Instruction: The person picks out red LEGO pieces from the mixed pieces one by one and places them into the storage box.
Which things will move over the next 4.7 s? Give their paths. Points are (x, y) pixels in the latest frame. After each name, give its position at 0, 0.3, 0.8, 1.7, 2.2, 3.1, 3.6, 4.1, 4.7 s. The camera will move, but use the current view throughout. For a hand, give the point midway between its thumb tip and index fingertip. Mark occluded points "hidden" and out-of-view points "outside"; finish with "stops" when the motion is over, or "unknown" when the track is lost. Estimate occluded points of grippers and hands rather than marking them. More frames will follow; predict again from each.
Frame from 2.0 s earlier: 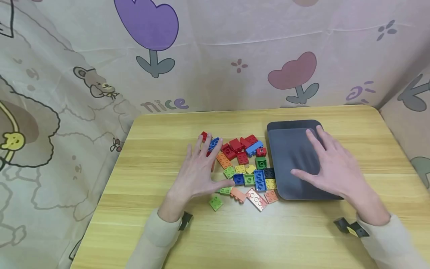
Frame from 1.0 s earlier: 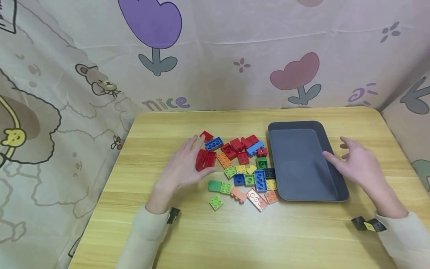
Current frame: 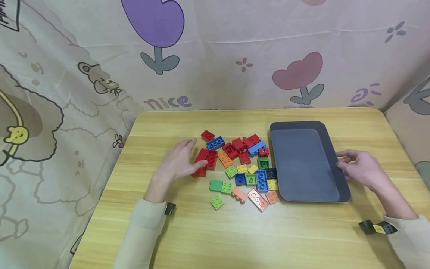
red LEGO brick: (208, 136) (208, 136) (208, 136) (208, 136) (209, 136) (211, 133) (216, 126) (226, 122) (246, 120)
left hand: (197, 151) (198, 146) (203, 139) (204, 136) (207, 137) (208, 137) (215, 129) (227, 125) (249, 122)

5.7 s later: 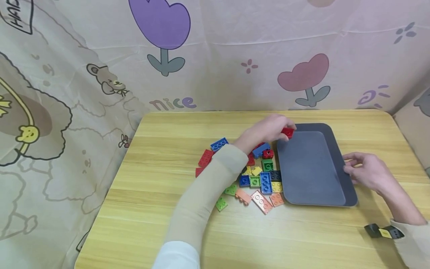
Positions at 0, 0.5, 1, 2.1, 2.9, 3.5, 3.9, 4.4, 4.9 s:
red LEGO brick: (288, 132) (301, 134) (313, 138) (317, 137) (318, 138) (314, 138) stops
left hand: (290, 136) (302, 138) (314, 143) (317, 142) (318, 143) (324, 138) (325, 136) (315, 133) (288, 136)

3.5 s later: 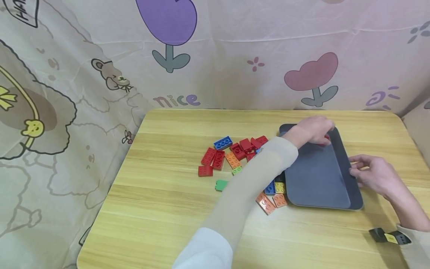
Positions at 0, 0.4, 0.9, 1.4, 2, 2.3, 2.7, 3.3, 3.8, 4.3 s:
left hand: (330, 139) (331, 137) (321, 134) (294, 136) (261, 142) (255, 145) (256, 148) (257, 150) (257, 149) (258, 144)

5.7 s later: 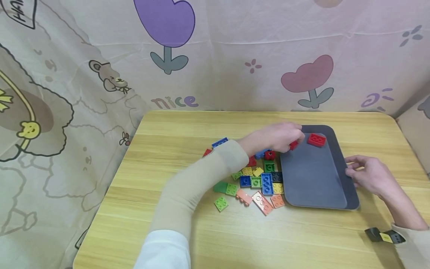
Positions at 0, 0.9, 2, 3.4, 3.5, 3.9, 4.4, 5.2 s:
red LEGO brick: (294, 144) (301, 140) (304, 140) (301, 138) stops
left hand: (291, 148) (301, 143) (304, 142) (296, 129) (293, 129) (276, 130) (264, 138) (262, 145)

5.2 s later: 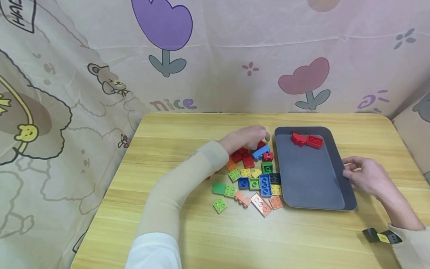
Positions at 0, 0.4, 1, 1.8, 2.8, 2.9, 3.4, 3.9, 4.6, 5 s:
red LEGO brick: (261, 144) (262, 144) (262, 144) (262, 143) (265, 136) (267, 136) (276, 136) (286, 137) (297, 142) (296, 145)
left hand: (260, 146) (260, 148) (260, 149) (260, 148) (262, 139) (264, 138) (272, 139) (283, 142) (295, 148) (295, 149)

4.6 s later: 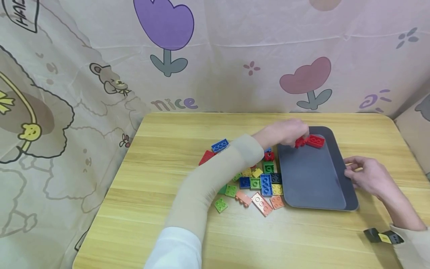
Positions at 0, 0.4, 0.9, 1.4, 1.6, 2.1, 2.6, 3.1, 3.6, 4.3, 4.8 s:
red LEGO brick: (298, 142) (297, 145) (297, 148) (296, 149) (296, 149) (295, 149) (294, 147) stops
left hand: (297, 147) (296, 148) (296, 150) (294, 152) (295, 152) (293, 153) (294, 149) (285, 143) (275, 148) (272, 156) (272, 159)

